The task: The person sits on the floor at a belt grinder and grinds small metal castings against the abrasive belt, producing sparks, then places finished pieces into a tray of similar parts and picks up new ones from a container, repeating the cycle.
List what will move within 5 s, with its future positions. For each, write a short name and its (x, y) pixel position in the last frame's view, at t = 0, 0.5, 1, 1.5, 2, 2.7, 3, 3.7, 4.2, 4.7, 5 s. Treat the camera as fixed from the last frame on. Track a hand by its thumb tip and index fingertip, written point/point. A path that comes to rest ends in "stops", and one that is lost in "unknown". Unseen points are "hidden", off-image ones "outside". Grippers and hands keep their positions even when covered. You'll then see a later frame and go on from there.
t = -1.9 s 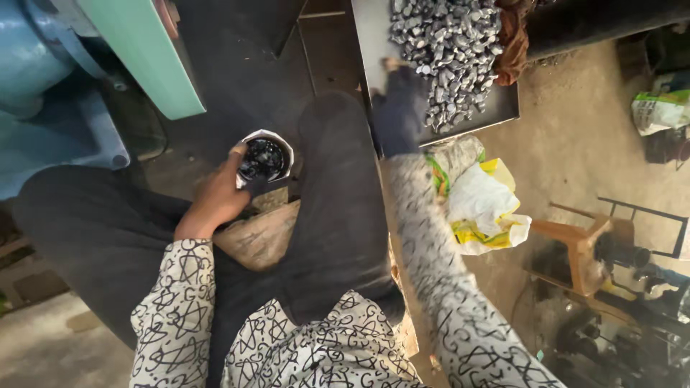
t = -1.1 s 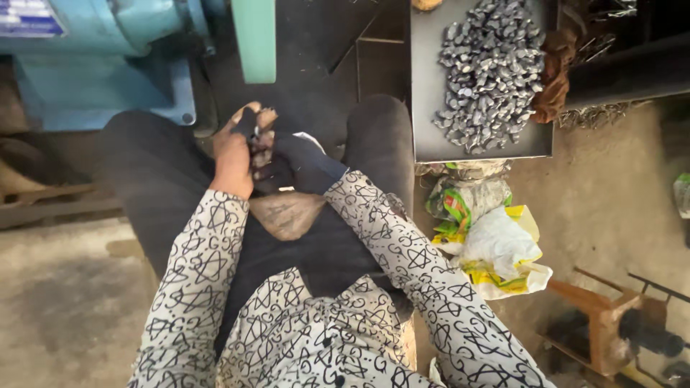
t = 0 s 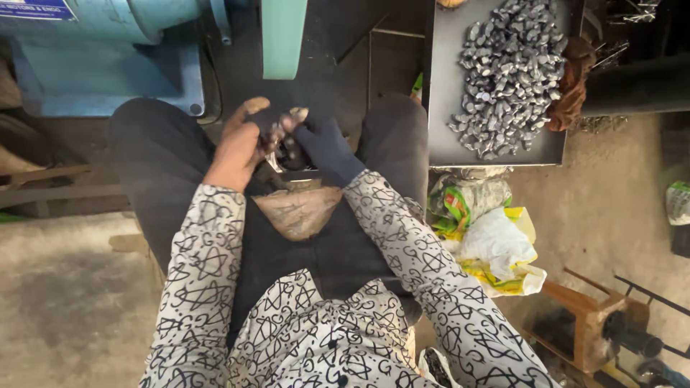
small silver metal casting: (275, 134) (294, 96) (291, 85) (284, 95) (290, 118) hidden hidden hidden hidden hidden hidden
small silver metal casting: hidden hidden hidden hidden hidden hidden (429, 56) (283, 101) (281, 97) (292, 91) (296, 85)
left hand: (265, 120)/(269, 101) (289, 107)/(290, 90) (277, 105)/(284, 90) (284, 106)/(290, 94) (281, 133)/(284, 105) (304, 163)/(324, 137) (309, 133)/(319, 123) (271, 102)/(285, 98) (280, 105)/(290, 95) (279, 112)/(282, 91) (292, 105)/(297, 87)
right hand: (291, 116)/(287, 114) (303, 97)/(297, 104) (303, 87)/(301, 89) (295, 113)/(293, 119) (320, 126)/(326, 112) (463, 62)/(466, 57) (420, 65)/(422, 54) (290, 107)/(282, 112) (294, 106)/(292, 107) (300, 94)/(293, 96) (307, 90)/(298, 92)

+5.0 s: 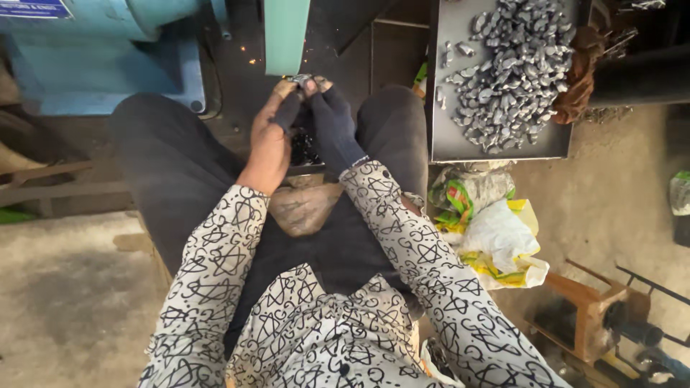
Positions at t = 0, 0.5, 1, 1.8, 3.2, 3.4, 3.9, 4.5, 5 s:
small silver metal casting: (299, 80) (289, 97) (293, 105) (288, 101) hidden hidden hidden hidden hidden
small silver metal casting: hidden hidden hidden hidden hidden hidden (282, 96) (286, 104) (299, 77)
left hand: (295, 101)/(299, 82) (279, 101)/(284, 91) (287, 112)/(286, 88) (285, 108)/(293, 103) (300, 136)/(314, 108) (272, 106)/(278, 96) (272, 96)/(287, 93) (277, 102)/(287, 95) (299, 108)/(294, 82)
right hand: (309, 85)/(300, 87) (298, 102)/(296, 95) (300, 117)/(299, 111) (292, 120)/(287, 124) (385, 85)/(388, 71) (287, 130)/(288, 107) (289, 100)/(283, 108) (296, 106)/(298, 102) (309, 82)/(302, 84)

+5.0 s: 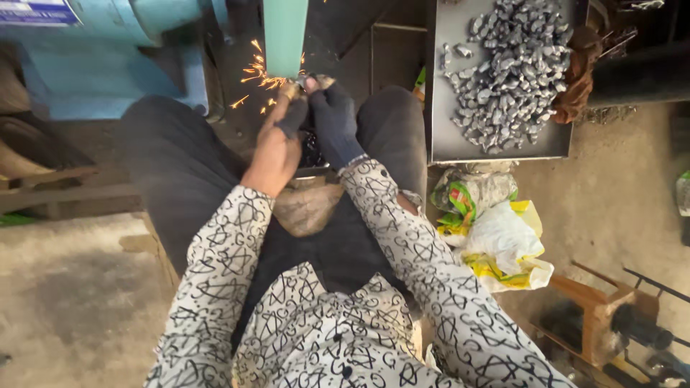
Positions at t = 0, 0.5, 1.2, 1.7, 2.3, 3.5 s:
small silver metal casting: (300, 80) (292, 97) (297, 90) (282, 82) hidden hidden
left hand: (299, 110)/(295, 85) (284, 107)/(286, 95) (286, 112)/(289, 89) (286, 92)/(293, 90) (308, 164)/(315, 135) (278, 90)/(292, 85)
right hand: (310, 85)/(303, 87) (299, 112)/(296, 115) (306, 98)/(305, 92) (292, 107)/(288, 111) (445, 46)/(454, 23) (290, 120)/(288, 111)

